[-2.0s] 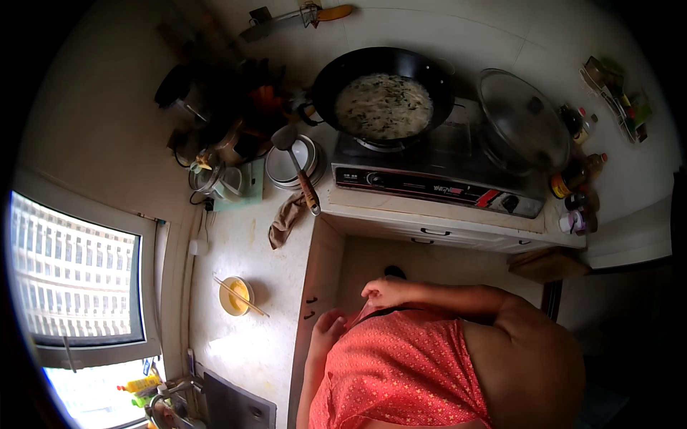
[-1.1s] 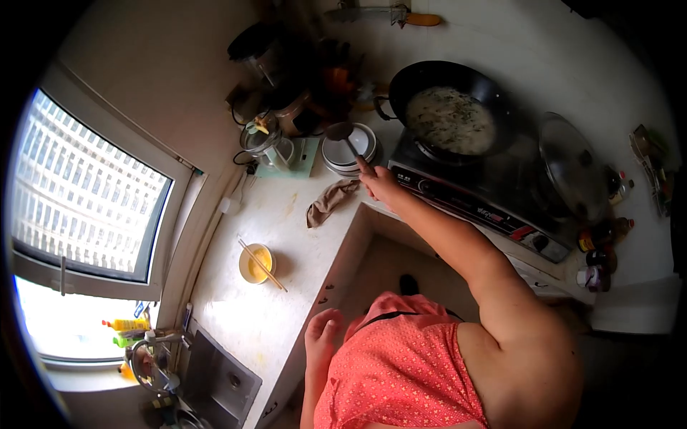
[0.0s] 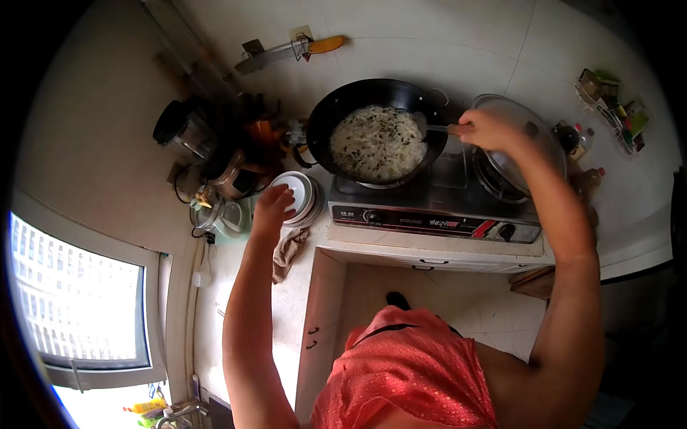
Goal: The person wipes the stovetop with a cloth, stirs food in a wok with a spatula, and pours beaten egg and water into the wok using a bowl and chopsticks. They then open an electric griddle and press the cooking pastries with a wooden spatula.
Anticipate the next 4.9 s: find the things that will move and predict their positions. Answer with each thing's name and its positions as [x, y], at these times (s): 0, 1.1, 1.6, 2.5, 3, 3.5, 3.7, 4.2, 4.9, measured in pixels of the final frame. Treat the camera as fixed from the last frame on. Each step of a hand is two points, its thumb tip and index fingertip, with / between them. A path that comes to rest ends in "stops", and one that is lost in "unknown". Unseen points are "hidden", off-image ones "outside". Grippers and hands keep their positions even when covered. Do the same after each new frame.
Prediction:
metal spatula with wooden handle: [445, 129] [390, 180] [378, 131] [410, 138] [422, 144] [401, 158] [401, 166] [405, 162] [409, 141]
left hand: [287, 192]/[286, 186] [289, 208]/[287, 193] [273, 229]/[270, 212] [283, 234]/[282, 221] [296, 241]/[296, 228] [301, 251]/[301, 240] [302, 254]/[302, 243] [302, 259]/[303, 248] [309, 262]/[310, 252]
right hand: [457, 139]/[458, 130] [431, 184]/[397, 174] [413, 136]/[394, 129] [432, 152]/[433, 132] [443, 160]/[439, 141] [431, 183]/[418, 160] [438, 188]/[422, 166] [442, 178]/[427, 158] [439, 163]/[431, 139]

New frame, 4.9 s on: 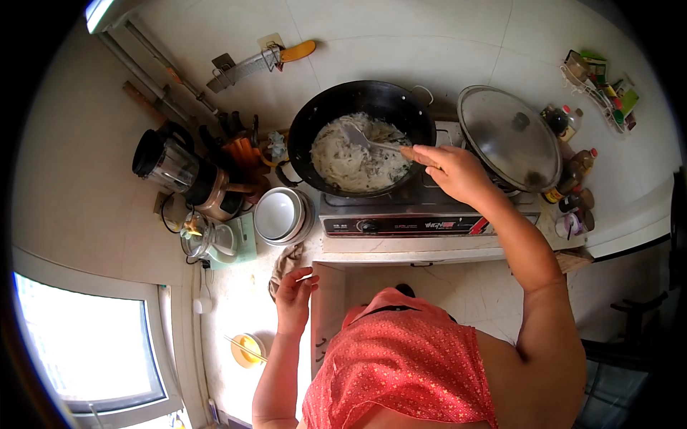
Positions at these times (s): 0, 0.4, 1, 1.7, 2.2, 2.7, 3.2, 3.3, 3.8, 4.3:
metal spatula with wooden handle: [397, 149] [407, 143] [421, 138] [425, 149] [404, 164] [302, 228] [282, 221] [282, 222] [285, 222] [288, 225]
pair of wooden chopsticks: [250, 352] [250, 352] [250, 352] [250, 347] [239, 360] [249, 378] [253, 379] [251, 380] [244, 362] [239, 338]
left hand: [307, 282]/[306, 272] [315, 289]/[314, 278] [273, 347]/[265, 344] [250, 347]/[244, 350] [236, 357]/[239, 356] [247, 372]/[250, 374] [252, 373]/[254, 374] [251, 373]/[253, 374] [242, 355]/[248, 355] [237, 328]/[242, 322]
right hand: [431, 169]/[420, 145] [453, 169]/[443, 139] [450, 172]/[445, 147] [441, 189]/[446, 166] [410, 212]/[415, 215] [325, 268]/[331, 269] [293, 247]/[300, 250] [292, 245]/[299, 249] [300, 244]/[307, 239] [268, 350]/[247, 348]

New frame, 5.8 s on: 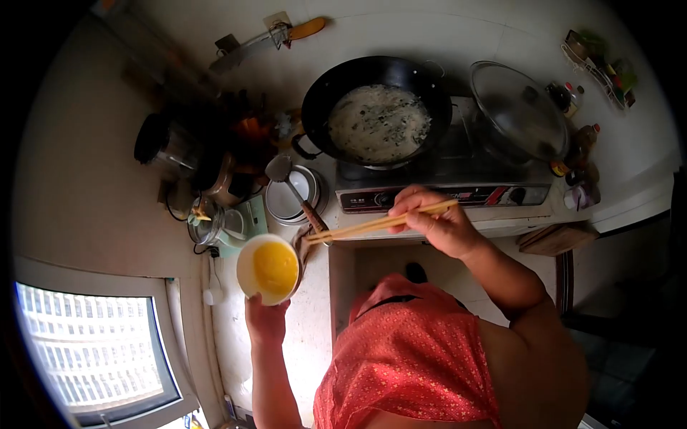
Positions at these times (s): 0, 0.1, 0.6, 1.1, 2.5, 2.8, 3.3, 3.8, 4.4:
white egg-mixing bowl: [268, 269] [276, 246] [337, 148] [350, 103] [310, 83] [334, 106] [377, 83] [338, 106] [381, 84]
pair of wooden chopsticks: [381, 222] [403, 196] [427, 106] [428, 76] [388, 53] [405, 62] [446, 59] [418, 75] [459, 55]
left hand: [255, 286]/[263, 270] [260, 263]/[272, 246] [309, 158]/[322, 154] [331, 101]/[334, 106] [295, 81]/[300, 92] [319, 99]/[320, 108] [362, 76]/[348, 84] [326, 102]/[318, 111] [372, 75]/[354, 84]
right hand: [413, 209]/[399, 207] [437, 185]/[421, 182] [433, 103]/[420, 102] [431, 69]/[422, 69] [389, 45]/[380, 47] [412, 53]/[403, 56] [445, 50]/[435, 51] [421, 65]/[412, 68] [462, 52]/[452, 51]

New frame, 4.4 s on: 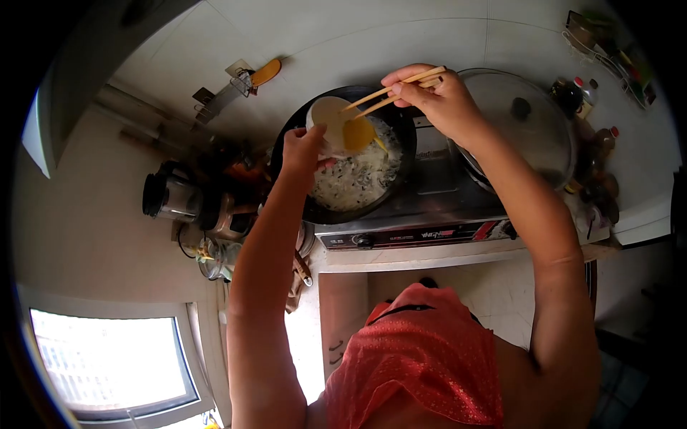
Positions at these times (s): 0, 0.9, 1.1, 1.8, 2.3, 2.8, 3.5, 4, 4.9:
white egg-mixing bowl: [337, 127] [308, 133] [312, 139] [279, 176] [243, 370] outside outside outside outside
pair of wooden chopsticks: [394, 91] [373, 153] [351, 143] [393, 115] [326, 291] [243, 388] [245, 411] stops
left hand: [320, 124]/[311, 131] [314, 148]/[282, 117] [318, 155]/[286, 124] [254, 193]/[270, 189] [241, 393]/[248, 373] outside outside outside outside
right hand: [396, 88]/[387, 87] [367, 152]/[360, 149] [355, 135]/[349, 132] [400, 115]/[394, 108] [351, 301]/[341, 286] [248, 396]/[251, 393] [249, 422]/[249, 419] stops

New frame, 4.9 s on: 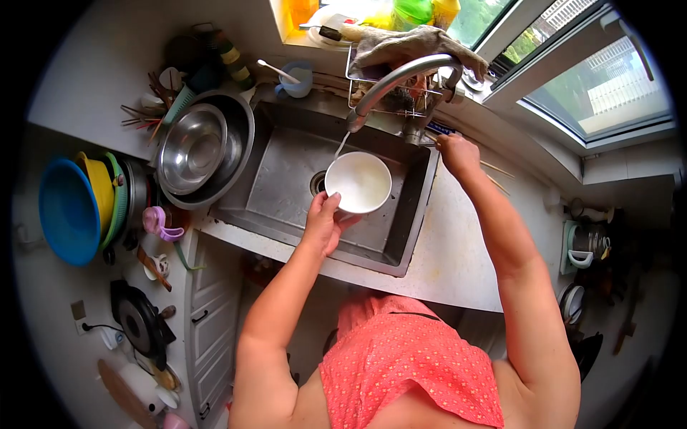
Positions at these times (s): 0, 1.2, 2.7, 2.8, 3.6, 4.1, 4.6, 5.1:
white egg-mixing bowl: [357, 182] [556, 376] [583, 365] [583, 365] [596, 383] [599, 365] [589, 341] [561, 294]
pair of wooden chopsticks: [474, 163] [563, 384] outside outside [582, 383] [573, 398] [586, 352] [573, 312]
left hand: [338, 199]/[336, 193] [555, 361]/[548, 355] [593, 362]/[588, 354] [592, 364]/[590, 353] [592, 380]/[603, 382] [601, 364]/[609, 352] [588, 330]/[583, 328] [549, 286]/[544, 280]
right hand: [437, 146]/[439, 146] [573, 385]/[569, 381] outside outside [585, 394]/[586, 392] [577, 404]/[578, 402] [577, 362]/[581, 359] [565, 331]/[571, 323]

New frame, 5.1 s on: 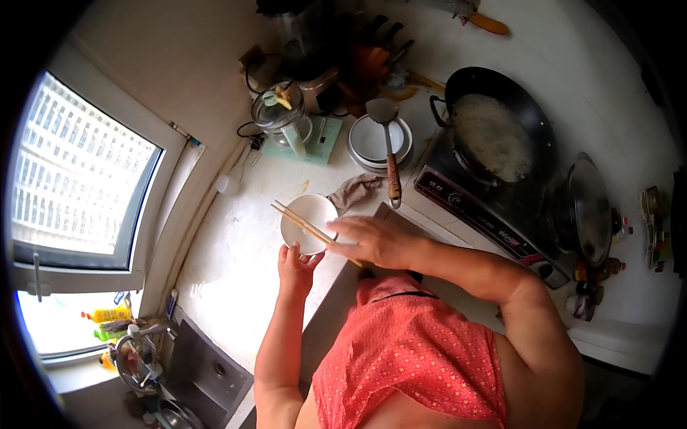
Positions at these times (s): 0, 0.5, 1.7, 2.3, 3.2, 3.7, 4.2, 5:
metal spatula with wooden handle: [389, 150] [394, 149] [575, 179] [530, 168] [544, 163] [528, 152] [572, 170] [561, 161]
white egg-mixing bowl: [309, 224] [269, 228] stops
pair of wooden chopsticks: [317, 233] [276, 229] stops
left hand: [294, 243]/[295, 238] [266, 249]/[265, 246] [311, 278]/[310, 278] [323, 291]/[321, 289] [327, 294]/[327, 291] [341, 282]/[340, 281] stops
right hand: [359, 239]/[341, 233] [388, 185]/[402, 166] [575, 211]/[582, 194] [536, 185]/[531, 179] [542, 179]/[545, 166] [537, 174]/[533, 160] [570, 200]/[573, 183] [569, 192]/[571, 174]

